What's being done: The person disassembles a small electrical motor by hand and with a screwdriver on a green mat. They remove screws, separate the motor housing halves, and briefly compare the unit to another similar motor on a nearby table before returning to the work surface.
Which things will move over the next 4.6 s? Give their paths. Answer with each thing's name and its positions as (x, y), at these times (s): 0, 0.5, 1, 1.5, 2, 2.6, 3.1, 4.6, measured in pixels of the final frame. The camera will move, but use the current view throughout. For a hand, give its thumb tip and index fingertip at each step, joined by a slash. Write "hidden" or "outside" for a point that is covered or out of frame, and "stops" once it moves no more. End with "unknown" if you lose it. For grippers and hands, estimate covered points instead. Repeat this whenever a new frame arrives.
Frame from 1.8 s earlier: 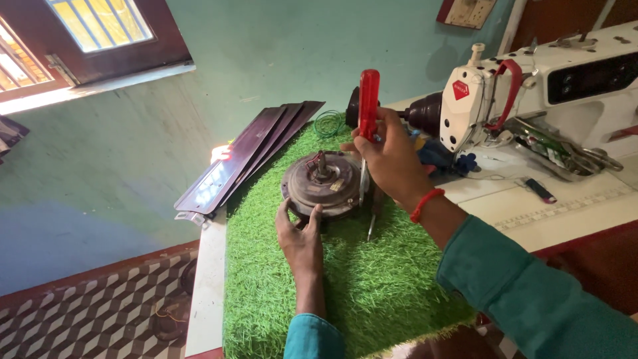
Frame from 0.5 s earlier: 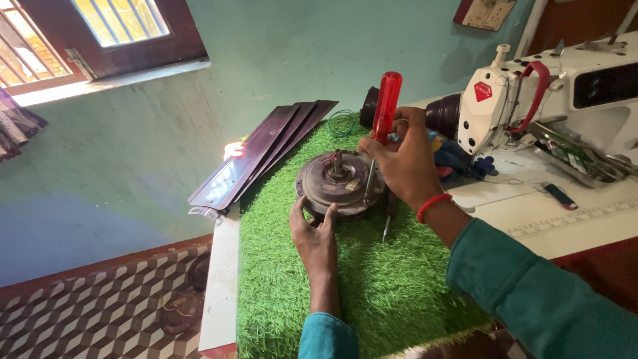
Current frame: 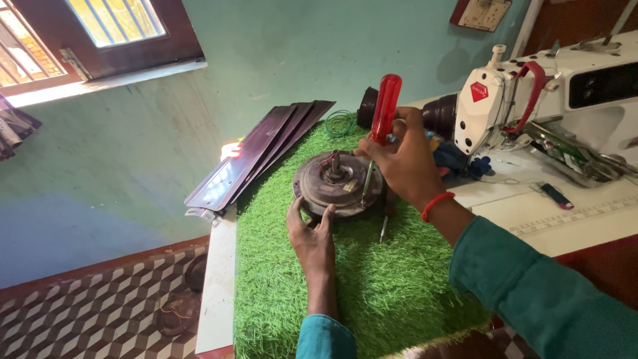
large red-handled screwdriver: (380, 134) (384, 134) (384, 146) (367, 148) (368, 155) (363, 164) (356, 170) (365, 173)
right hand: (365, 140)/(385, 116) (371, 141)/(387, 117) (358, 141)/(380, 118) (355, 108)/(348, 78) (360, 117)/(352, 97) (365, 134)/(356, 111) (355, 144)/(350, 129) (360, 156)/(369, 140)

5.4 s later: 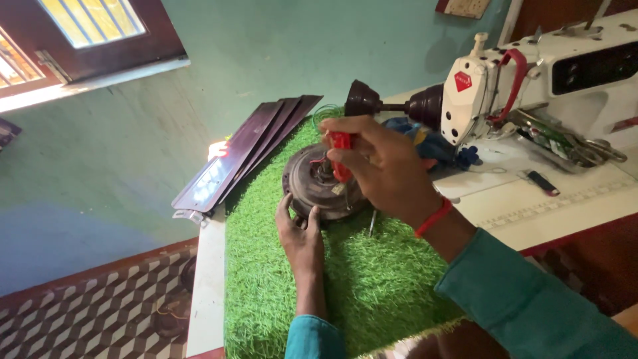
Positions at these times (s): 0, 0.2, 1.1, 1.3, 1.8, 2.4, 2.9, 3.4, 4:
large red-handled screwdriver: (342, 173) (352, 167) (351, 164) (353, 161) (356, 163) (341, 148) (248, 185) (248, 185) (254, 194)
left hand: (316, 208)/(292, 193) (316, 208)/(291, 193) (316, 206)/(290, 190) (315, 208)/(291, 193) (315, 206)/(291, 192) (316, 211)/(292, 198) (314, 207)/(280, 189) (304, 205)/(287, 196) (240, 228)/(239, 235)
right hand: (332, 156)/(330, 130) (333, 144)/(345, 123) (341, 140)/(350, 122) (342, 140)/(351, 119) (357, 142)/(350, 114) (337, 158)/(343, 145) (319, 211)/(319, 182) (323, 221)/(312, 199) (325, 221)/(314, 202)

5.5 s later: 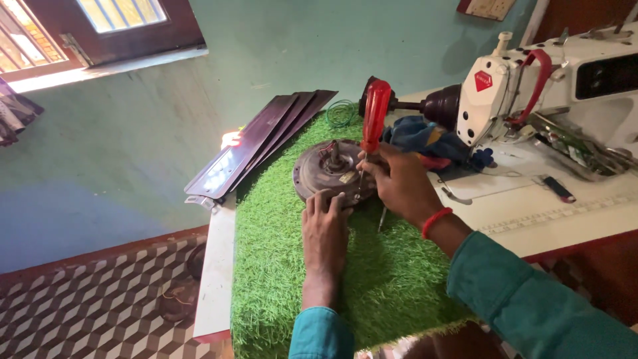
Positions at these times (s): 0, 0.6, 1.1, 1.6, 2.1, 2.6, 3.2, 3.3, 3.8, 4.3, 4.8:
large red-handled screwdriver: (370, 142) (371, 144) (370, 143) (381, 142) (390, 155) (393, 158) (385, 152) (383, 152) (387, 152) (392, 150) (401, 148)
left hand: (349, 210)/(339, 193) (350, 213)/(339, 195) (356, 208)/(349, 187) (357, 201)/(355, 196) (350, 213)/(346, 187) (349, 213)/(306, 185) (351, 215)/(309, 188) (350, 215)/(309, 189) (351, 214)/(309, 187) (350, 214)/(310, 188) (341, 217)/(353, 193)
right hand: (363, 165)/(363, 153) (364, 168)/(363, 153) (361, 173)/(360, 159) (382, 118)/(398, 68) (345, 140)/(332, 121) (351, 140)/(342, 122) (364, 120)/(352, 96) (357, 126)/(347, 102) (346, 134)/(366, 120) (363, 133)/(369, 116) (370, 128)/(376, 112)

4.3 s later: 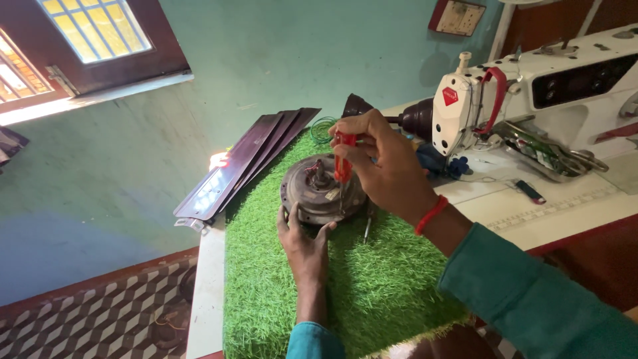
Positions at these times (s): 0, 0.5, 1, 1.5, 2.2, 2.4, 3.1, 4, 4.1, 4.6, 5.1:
large red-handled screwdriver: (343, 173) (345, 171) (340, 173) (343, 170) (340, 173) (340, 177) (347, 169) (360, 174) (356, 168) (340, 170) (343, 168)
left hand: (335, 226)/(295, 203) (325, 230)/(335, 206) (329, 229)/(336, 204) (327, 228)/(335, 204) (323, 234)/(328, 198) (331, 227)/(282, 203) (334, 228)/(286, 207) (333, 228)/(283, 209) stops
right hand: (338, 150)/(342, 134) (344, 145)/(348, 130) (333, 154)/(336, 135) (338, 150)/(335, 130) (336, 155)/(322, 124) (327, 161)/(323, 129) (341, 138)/(351, 126) (360, 130)/(348, 135) (351, 128)/(337, 125) (323, 153)/(314, 121) (333, 136)/(326, 114)

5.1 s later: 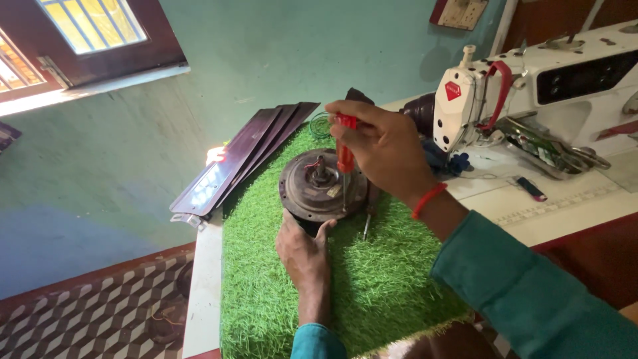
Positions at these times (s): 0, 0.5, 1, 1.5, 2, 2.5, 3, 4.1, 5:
right hand: (335, 130)/(328, 106) (336, 134)/(330, 108) (317, 144)/(319, 117) (330, 129)/(343, 118) (331, 137)/(339, 122) (332, 136)/(345, 121) (331, 137)/(332, 118) (332, 135)/(349, 119) (334, 155)/(334, 131)

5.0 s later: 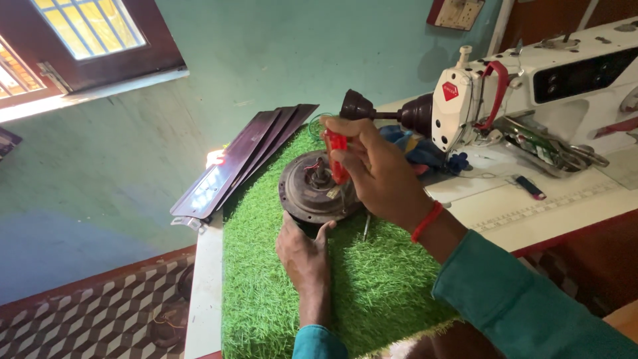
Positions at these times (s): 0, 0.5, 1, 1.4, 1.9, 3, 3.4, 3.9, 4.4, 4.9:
large red-handled screwdriver: (339, 173) (339, 175) (352, 169) (401, 121) (378, 172) (386, 184) (386, 184) (386, 186) (398, 192) (398, 192)
left hand: (336, 227)/(284, 209) (335, 226)/(284, 209) (333, 225)/(286, 205) (331, 223)/(284, 205) (330, 220)/(285, 203) (330, 221)/(283, 206) (330, 222)/(280, 206) (321, 218)/(281, 203) (296, 194)/(273, 189) (285, 201)/(273, 194)
right hand: (335, 157)/(335, 132) (327, 160)/(334, 141) (335, 150)/(355, 126) (400, 135)/(409, 124) (391, 191)/(386, 184) (388, 203)/(382, 196) (386, 201)/(379, 194) (384, 200)/(379, 193) (323, 171)/(330, 164) (316, 162)/(325, 164)

